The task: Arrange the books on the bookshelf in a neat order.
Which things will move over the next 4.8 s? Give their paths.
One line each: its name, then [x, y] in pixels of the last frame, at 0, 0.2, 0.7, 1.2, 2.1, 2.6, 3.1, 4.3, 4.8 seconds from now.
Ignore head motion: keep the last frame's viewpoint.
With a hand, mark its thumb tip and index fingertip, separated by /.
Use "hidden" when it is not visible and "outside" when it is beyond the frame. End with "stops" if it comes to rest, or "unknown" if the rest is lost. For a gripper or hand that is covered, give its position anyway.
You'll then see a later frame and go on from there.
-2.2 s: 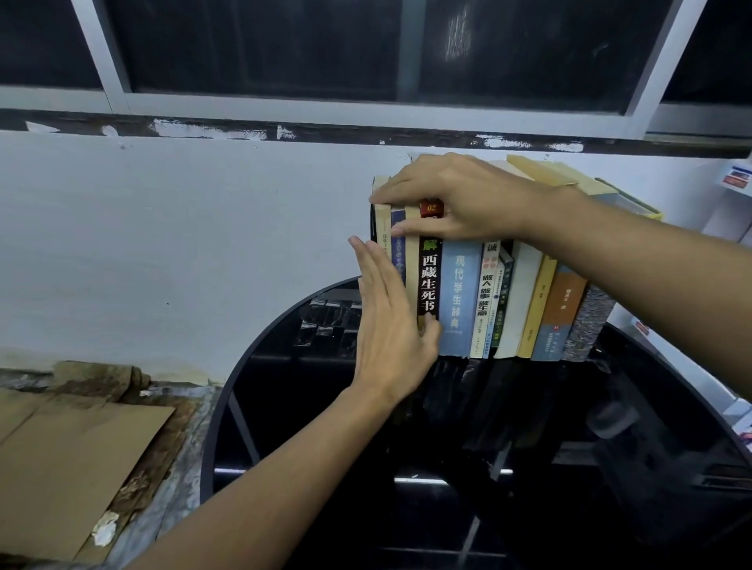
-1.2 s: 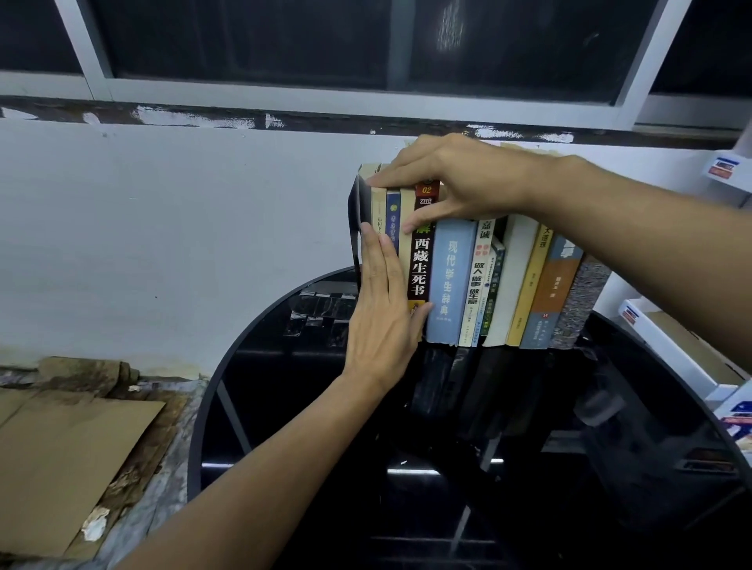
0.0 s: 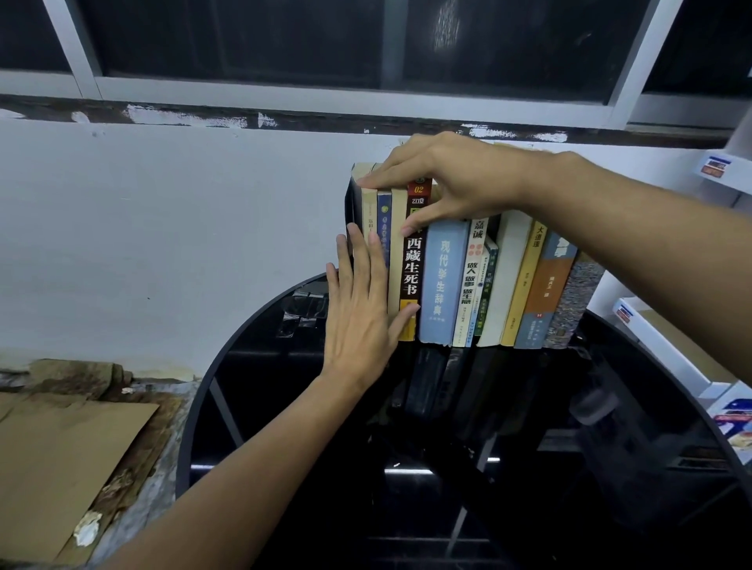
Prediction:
cream paperback book: [369, 239] [368, 237] [363, 237] [357, 260] stops
left hand: [418, 301]/[367, 235] [417, 300]/[367, 234] [414, 299]/[361, 235] [421, 299]/[367, 235] [434, 298]/[385, 233] [471, 293]/[418, 212] [468, 296]/[428, 203] stops
right hand: [399, 232]/[361, 185] [399, 232]/[361, 184] [401, 230]/[364, 152] [434, 249]/[424, 209] [432, 241]/[423, 199] [477, 298]/[480, 253] [474, 288]/[464, 244] [469, 278]/[469, 240] [473, 276]/[465, 239]

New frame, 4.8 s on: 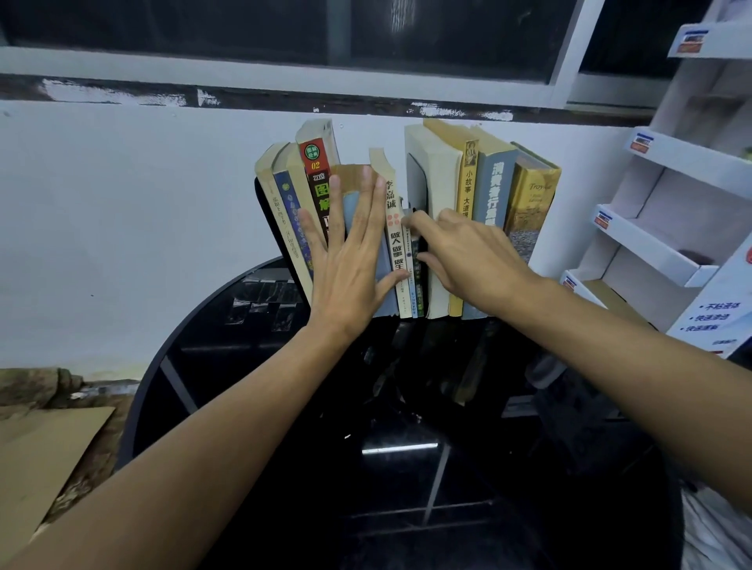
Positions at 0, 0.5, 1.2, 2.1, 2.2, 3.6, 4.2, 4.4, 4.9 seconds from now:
left hand: [411, 269]/[373, 179] [441, 269]/[381, 190] [440, 269]/[380, 190] [456, 266]/[398, 186] [457, 265]/[398, 185] [464, 268]/[409, 187] [480, 274]/[424, 190] stops
right hand: [419, 249]/[409, 214] [449, 188]/[443, 124] [447, 190]/[442, 141] [462, 206]/[457, 125] [461, 207]/[456, 127] [465, 219]/[452, 123] [477, 223]/[461, 127] stops

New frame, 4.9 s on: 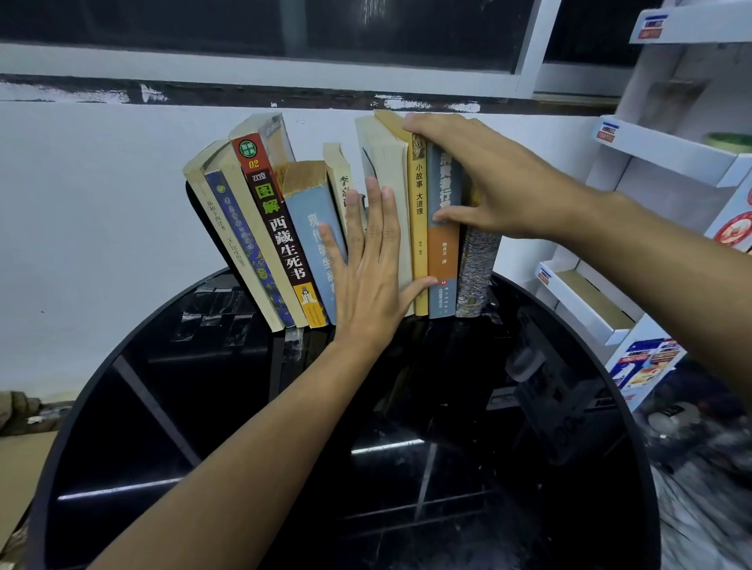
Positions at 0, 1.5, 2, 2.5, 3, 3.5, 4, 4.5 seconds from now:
left hand: [442, 273]/[378, 188] [477, 281]/[429, 188] [468, 279]/[426, 193] [471, 286]/[437, 209] [474, 288]/[438, 209] [469, 284]/[416, 202] [470, 283]/[416, 201] [464, 279]/[416, 208]
right hand: [433, 218]/[413, 120] [496, 215]/[485, 156] [485, 211]/[477, 156] [485, 212]/[488, 161] [482, 214]/[488, 162] [483, 213]/[489, 162] [483, 212]/[490, 164] [485, 213]/[485, 157]

